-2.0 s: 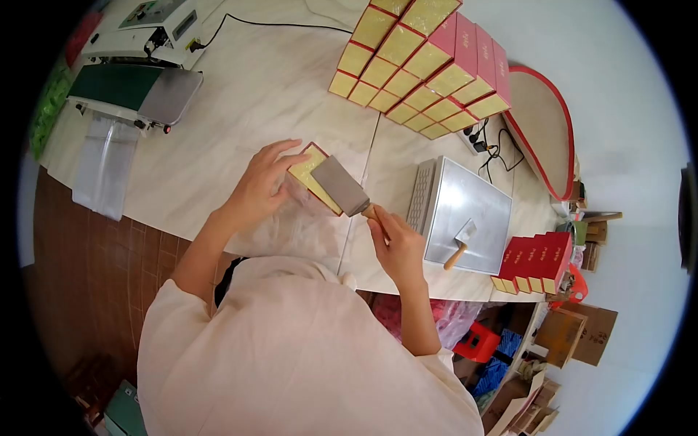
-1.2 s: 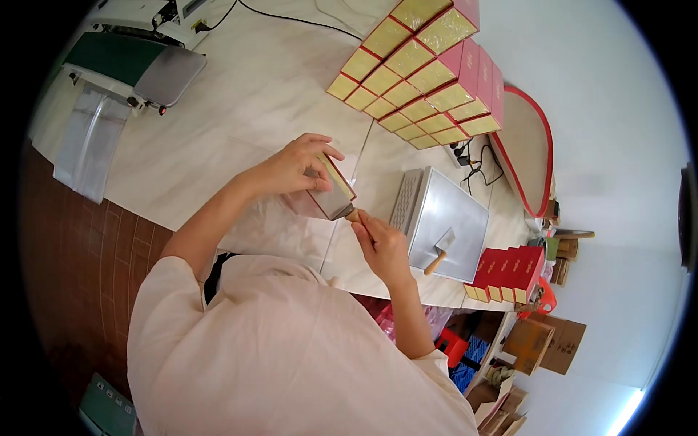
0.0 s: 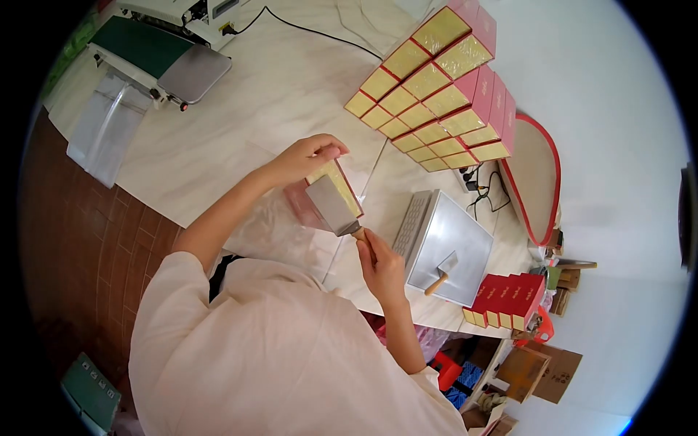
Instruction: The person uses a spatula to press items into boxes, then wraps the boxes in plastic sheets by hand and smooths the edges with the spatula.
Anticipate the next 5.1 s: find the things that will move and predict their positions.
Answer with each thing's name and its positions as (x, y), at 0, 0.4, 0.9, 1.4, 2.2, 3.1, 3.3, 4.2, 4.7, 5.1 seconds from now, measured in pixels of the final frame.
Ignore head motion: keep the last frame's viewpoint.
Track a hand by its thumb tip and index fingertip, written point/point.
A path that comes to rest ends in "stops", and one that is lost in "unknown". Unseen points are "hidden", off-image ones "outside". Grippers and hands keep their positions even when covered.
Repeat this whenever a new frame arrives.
wide metal spatula with wooden handle: (339, 215) (341, 200) (342, 204) (343, 202) (345, 207) (434, 255) stops
red box with gold ends: (325, 196) (324, 195) (326, 196) (327, 196) (326, 195) (325, 193) (324, 191) (458, 171) (495, 67) (489, 67)
left hand: (338, 159)/(344, 161) (306, 147)/(336, 155) (303, 145)/(323, 148) (305, 146)/(323, 149) (308, 143)/(322, 147) (337, 191)/(319, 147) (337, 195)/(313, 146) (379, 225)/(392, 191) (335, 213)/(341, 206) (337, 204)/(342, 198)
right hand: (361, 242)/(364, 229) (359, 226)/(362, 218) (362, 231)/(366, 227) (358, 228)/(366, 224) (359, 235)/(367, 234) (433, 264)/(429, 266) (422, 266)/(434, 265) (491, 186)/(482, 175) (507, 43)/(516, 50) (530, 97)/(540, 96)

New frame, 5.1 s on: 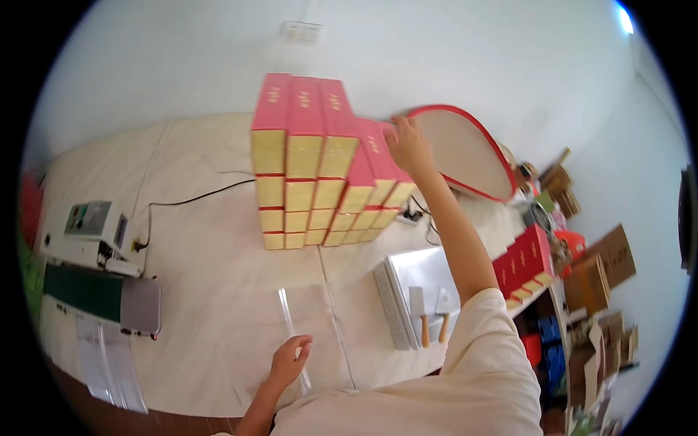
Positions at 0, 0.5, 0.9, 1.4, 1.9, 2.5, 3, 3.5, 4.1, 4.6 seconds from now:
red box with gold ends: (539, 253) (539, 253) (541, 255) (528, 250) (527, 258) (451, 346) (332, 386) (352, 394) (317, 364) (292, 337)
left hand: (308, 347)/(309, 338) (353, 370)/(354, 363) (419, 366)/(419, 361) (454, 347)/(449, 343) (464, 331)/(458, 328) (464, 347)/(473, 357) (325, 400)/(326, 385) (286, 385)/(268, 368) (256, 372)/(233, 357) (258, 373)/(235, 360)
right hand: (384, 132)/(394, 118) (515, 267)/(530, 264) (540, 272)/(557, 276) (534, 255)/(548, 253) (536, 272)/(550, 266) (470, 376)/(500, 364) (371, 407)/(368, 382) (364, 413)/(373, 393) (310, 386)/(324, 358) (279, 357)/(287, 329)

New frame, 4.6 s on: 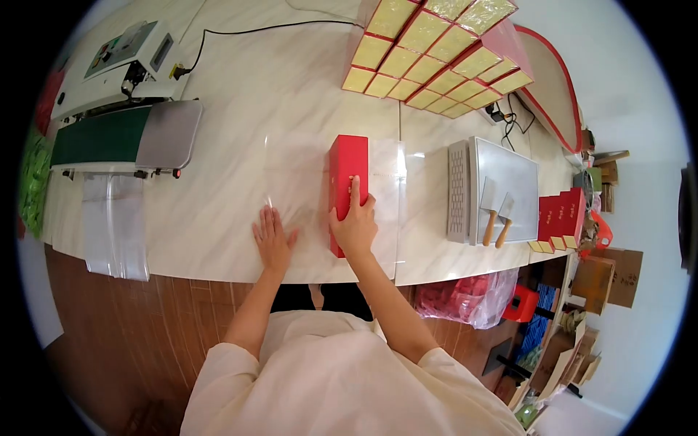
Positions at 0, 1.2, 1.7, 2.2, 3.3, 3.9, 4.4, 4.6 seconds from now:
clear plastic sheet: (325, 199) (321, 194) (313, 196) (301, 207) (312, 194) (326, 197) (348, 197) (351, 197)
left hand: (295, 230)/(273, 210) (295, 199)/(301, 179) (286, 232)/(280, 222) (281, 244)/(280, 249) (285, 222)/(287, 242) (267, 209)/(257, 194) (346, 197)/(326, 177) (349, 197)/(330, 181)
right hand: (335, 212)/(359, 177) (335, 208)/(360, 177) (335, 209)/(361, 179) (334, 216)/(362, 185) (304, 256)/(306, 250) (351, 267)/(356, 272) (364, 260)/(363, 268) (364, 237)/(382, 223)

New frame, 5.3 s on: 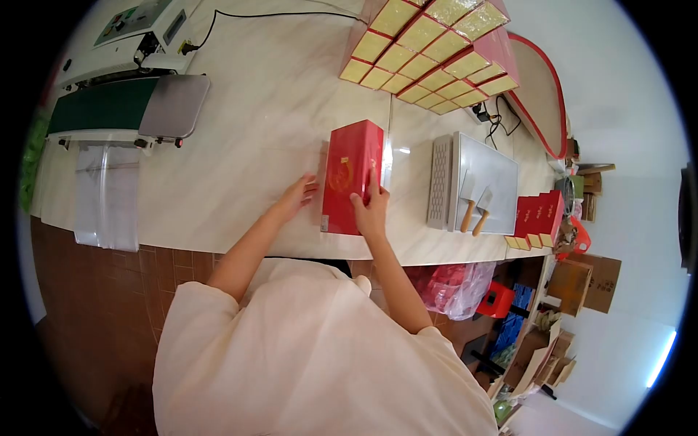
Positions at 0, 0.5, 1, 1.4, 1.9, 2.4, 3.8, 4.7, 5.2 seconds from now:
red box with gold ends: (352, 178) (387, 133) (353, 200) (360, 197) (364, 197) (363, 194) stops
clear plastic sheet: (352, 180) (385, 136) (349, 196) (346, 184) (353, 188) (358, 196) stops
left hand: (307, 171)/(314, 177) (280, 177)/(293, 180) (260, 181)/(272, 188) (304, 132)/(298, 133) (335, 159)/(333, 157) (338, 168)/(346, 160) (347, 203)/(356, 181) (344, 202)/(352, 180) (344, 205)/(350, 184)
right hand: (353, 197)/(375, 168) (410, 180)/(411, 141) (371, 214)/(349, 203) (371, 214)/(355, 204) (368, 214)/(354, 202) (369, 208)/(355, 194) (382, 189)/(386, 177) (408, 185)/(403, 189) (400, 191)/(397, 195)

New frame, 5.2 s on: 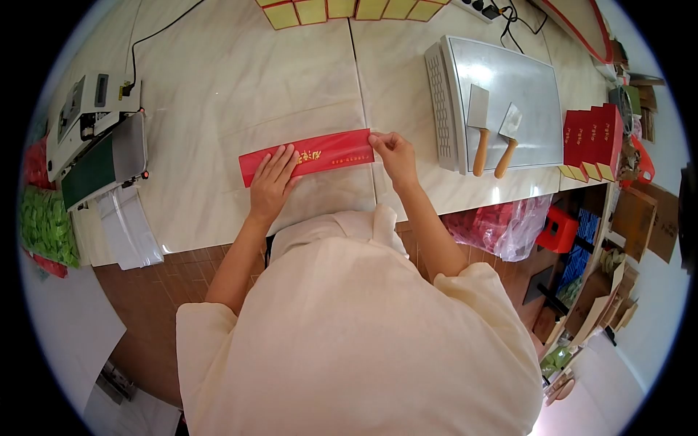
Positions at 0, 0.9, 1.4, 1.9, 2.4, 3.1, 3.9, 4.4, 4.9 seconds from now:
left hand: (299, 176)/(295, 152) (288, 179)/(282, 174) (287, 179)/(282, 174) (289, 181)/(283, 177) (289, 180)/(286, 174) (257, 185)/(250, 180) (249, 183)/(246, 180) (249, 180)/(245, 179) (249, 176)/(243, 175)
right hand: (371, 137)/(372, 142) (391, 150)/(399, 145) (368, 139)/(372, 143) (376, 137)/(379, 138) (327, 186)/(318, 159) (313, 167)/(313, 162) (340, 167)/(341, 159) (351, 154)/(352, 149) (351, 148)/(354, 144)

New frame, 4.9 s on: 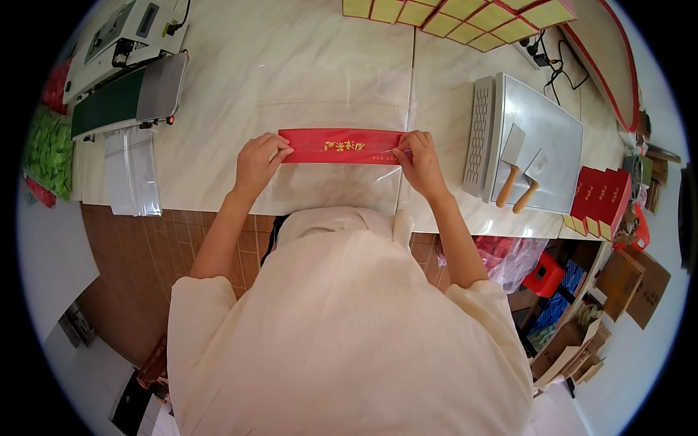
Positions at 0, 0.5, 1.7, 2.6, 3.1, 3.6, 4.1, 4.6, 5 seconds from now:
wide metal spatula with wooden handle: (513, 156) (513, 156) (513, 156) (513, 156) (513, 156) (513, 155) (410, 134) (353, 152) (360, 138)
left hand: (289, 150)/(283, 148) (290, 149)/(282, 148) (292, 143)/(283, 144) (245, 133)/(243, 128) (302, 140)/(301, 128) (304, 137)/(301, 120) (302, 139)/(299, 121) (303, 139)/(295, 127) (302, 140)/(293, 135)
right hand: (397, 151)/(403, 149) (397, 150)/(402, 147) (327, 175)/(321, 154) (319, 156)/(310, 138) (325, 150)/(315, 142) (507, 173)/(518, 174) (441, 160)/(440, 150) (380, 154)/(381, 150) (388, 144)/(390, 142)

